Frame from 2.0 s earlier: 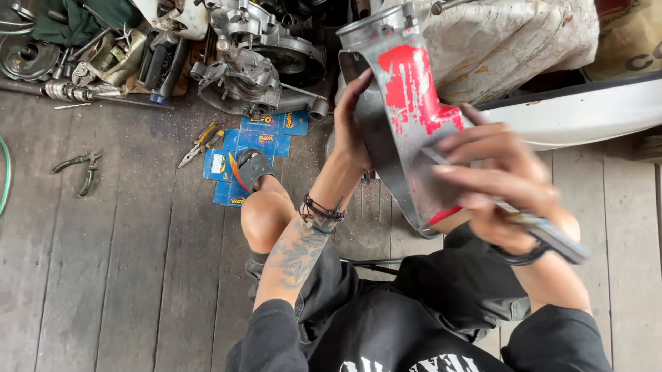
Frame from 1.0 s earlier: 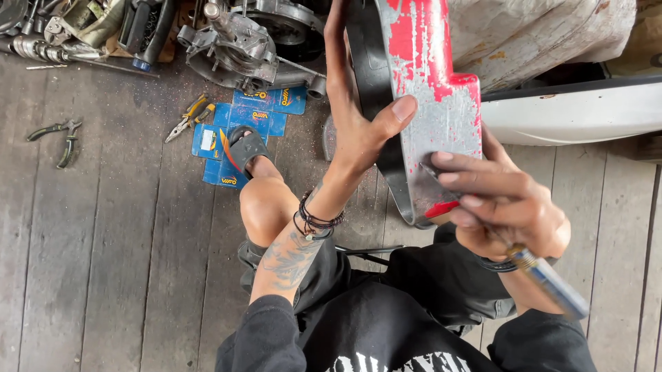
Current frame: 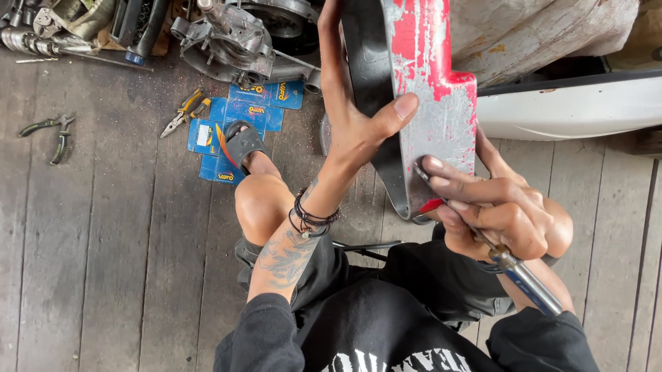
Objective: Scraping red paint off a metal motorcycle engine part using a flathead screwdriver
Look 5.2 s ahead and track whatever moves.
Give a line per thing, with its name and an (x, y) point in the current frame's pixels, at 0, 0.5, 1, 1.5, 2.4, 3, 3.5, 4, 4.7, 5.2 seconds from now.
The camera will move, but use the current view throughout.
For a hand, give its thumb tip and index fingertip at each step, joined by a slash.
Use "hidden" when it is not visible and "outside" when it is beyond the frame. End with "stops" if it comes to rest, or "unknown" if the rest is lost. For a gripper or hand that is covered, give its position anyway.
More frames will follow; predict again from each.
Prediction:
flathead screwdriver with blue and clear handle: (493, 248) (499, 239) (502, 239) (506, 240) (505, 235) (534, 233) (529, 249) (531, 252) (524, 238) (517, 237)
left hand: (409, 97)/outside (419, 96)/outside (418, 95)/outside (418, 94)/outside (424, 98)/outside (401, 118)/outside (397, 129)/outside (396, 131)/outside (399, 122)/outside (400, 120)/outside
right hand: (448, 210)/(477, 222) (456, 194)/(473, 216) (457, 196)/(470, 210) (460, 202)/(475, 212) (461, 195)/(467, 206) (496, 198)/(507, 196) (487, 200)/(499, 215) (487, 201)/(498, 215) (478, 191)/(493, 204) (474, 191)/(497, 203)

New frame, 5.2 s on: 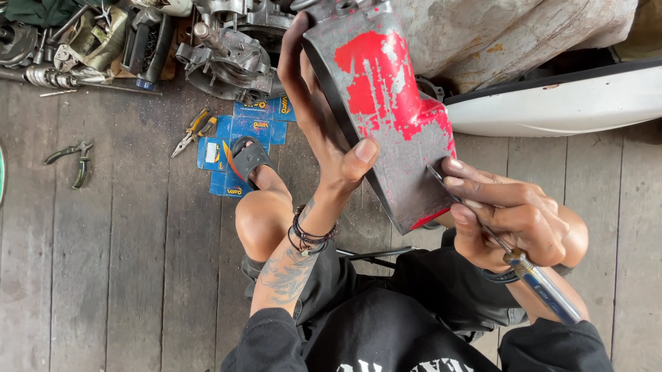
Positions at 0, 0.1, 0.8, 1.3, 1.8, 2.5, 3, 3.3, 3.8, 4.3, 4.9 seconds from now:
metal engine cover with chipped red paint: (383, 111) (385, 114) (387, 115) (395, 116) (397, 115) (394, 109) (393, 113) (396, 107) stops
flathead screwdriver with blue and clear handle: (508, 250) (500, 249) (510, 245) (509, 242) (509, 241) (488, 213) (491, 222) (489, 192) (489, 207) (491, 206) (498, 204)
left hand: (372, 145)/(298, 26) (375, 153)/(302, 28) (377, 144)/(310, 27) (386, 149)/(320, 30) (403, 165)/(320, 54) (410, 157)/(319, 60) (397, 144)/(323, 48) (408, 135)/(332, 46) (398, 129)/(329, 41) (396, 131)/(325, 43) (403, 135)/(326, 45)
right hand: (463, 204)/(486, 215) (458, 214)/(483, 212) (458, 212)/(475, 217) (459, 203)/(486, 214) (476, 198)/(502, 200) (459, 159)/(473, 182) (454, 168)/(473, 194) (459, 137)/(468, 162) (453, 151)/(467, 185) (457, 156)/(472, 185) (466, 150)/(478, 177)

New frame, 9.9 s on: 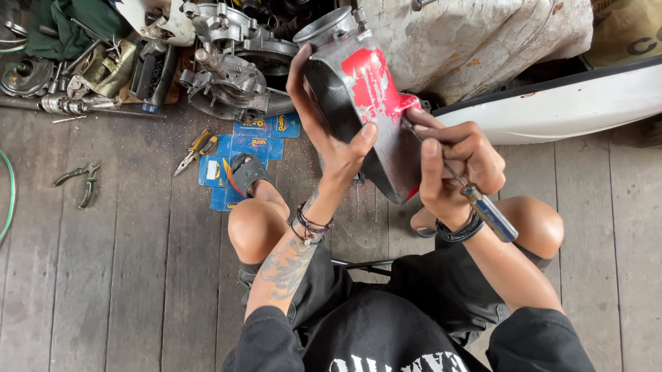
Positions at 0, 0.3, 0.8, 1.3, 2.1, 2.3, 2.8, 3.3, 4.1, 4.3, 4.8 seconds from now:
flathead screwdriver with blue and clear handle: (464, 185) (462, 183) (489, 158) (456, 183) (481, 201) (461, 193) (486, 187) (471, 202) (447, 178) (450, 178) (460, 166)
left hand: (372, 124)/(306, 52) (372, 123)/(304, 52) (371, 127)/(301, 52) (377, 129)/(296, 60) (366, 137)/(308, 49) (362, 138)/(300, 49) (363, 138)/(306, 49) (362, 139)/(310, 52) (370, 117)/(315, 50) (367, 113)/(319, 49) (365, 111)/(326, 47)
right hand: (435, 138)/(449, 162) (432, 137)/(448, 161) (461, 113)/(464, 135) (443, 149)/(446, 158) (425, 162)/(434, 158) (411, 157)/(415, 141) (433, 157)/(462, 160) (418, 158)/(456, 188) (411, 131)/(434, 160) (415, 133)/(432, 160) (415, 125)/(436, 150)

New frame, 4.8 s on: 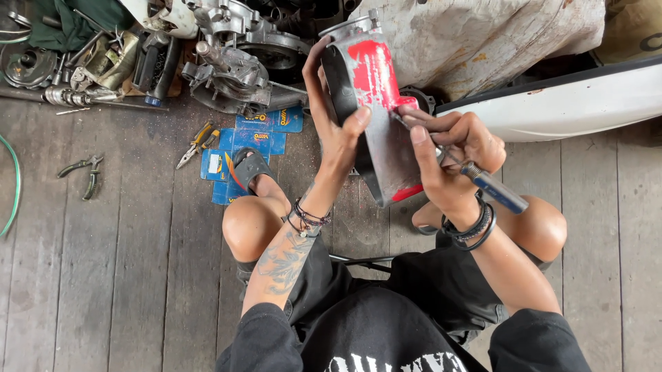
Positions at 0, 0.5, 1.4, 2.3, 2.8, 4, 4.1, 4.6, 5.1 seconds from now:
metal engine cover with chipped red paint: (369, 105) (369, 106) (371, 109) (369, 110) (366, 108) (379, 121) (380, 122) (375, 110) (378, 113)
flathead screwdriver with blue and clear handle: (462, 165) (454, 159) (447, 143) (447, 140) (445, 139) (449, 131) (450, 134) (460, 163) (467, 158)
left hand: (366, 108)/(327, 41) (374, 108)/(326, 42) (369, 100)/(333, 49) (370, 104)/(329, 46) (366, 99)/(328, 47) (386, 119)/(344, 58) (390, 124)/(349, 57) (372, 116)/(336, 42) (378, 119)/(339, 45)
right hand: (417, 123)/(438, 148) (414, 117)/(434, 142) (411, 105)/(427, 134) (409, 105)/(426, 130) (407, 105)/(425, 132) (420, 95)/(433, 118) (422, 101)/(430, 127) (420, 128)/(436, 146) (422, 118)/(445, 142)

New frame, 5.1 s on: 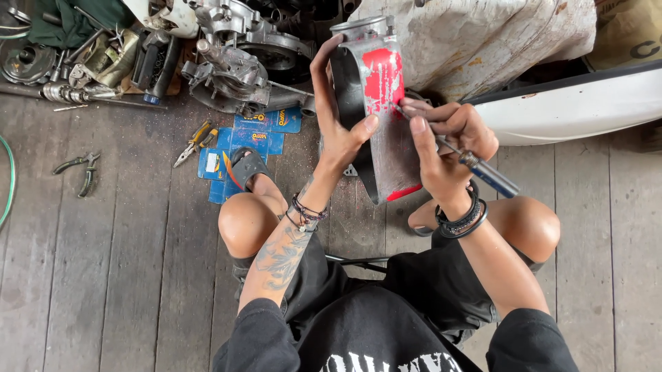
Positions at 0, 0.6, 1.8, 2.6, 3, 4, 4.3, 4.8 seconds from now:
metal engine cover with chipped red paint: (375, 110) (370, 108) (425, 104) (514, 112) (516, 109) (528, 101) (536, 75) (511, 58)
flathead screwdriver with blue and clear handle: (461, 154) (455, 155) (475, 144) (542, 169) (546, 162) (556, 162) (555, 146) (537, 138)
left hand: (375, 115)/(338, 42) (370, 115)/(329, 43) (417, 98)/(383, 29) (517, 156)/(556, 53) (476, 219)/(516, 149) (500, 184)/(550, 118) (460, 203)/(509, 168) (408, 95)/(410, 86)
right hand: (418, 114)/(440, 139) (412, 114)/(431, 140) (461, 145)/(454, 115) (525, 160)/(516, 136) (524, 150)/(520, 125) (528, 142)/(540, 117) (530, 124)/(543, 101) (517, 109)/(541, 95)

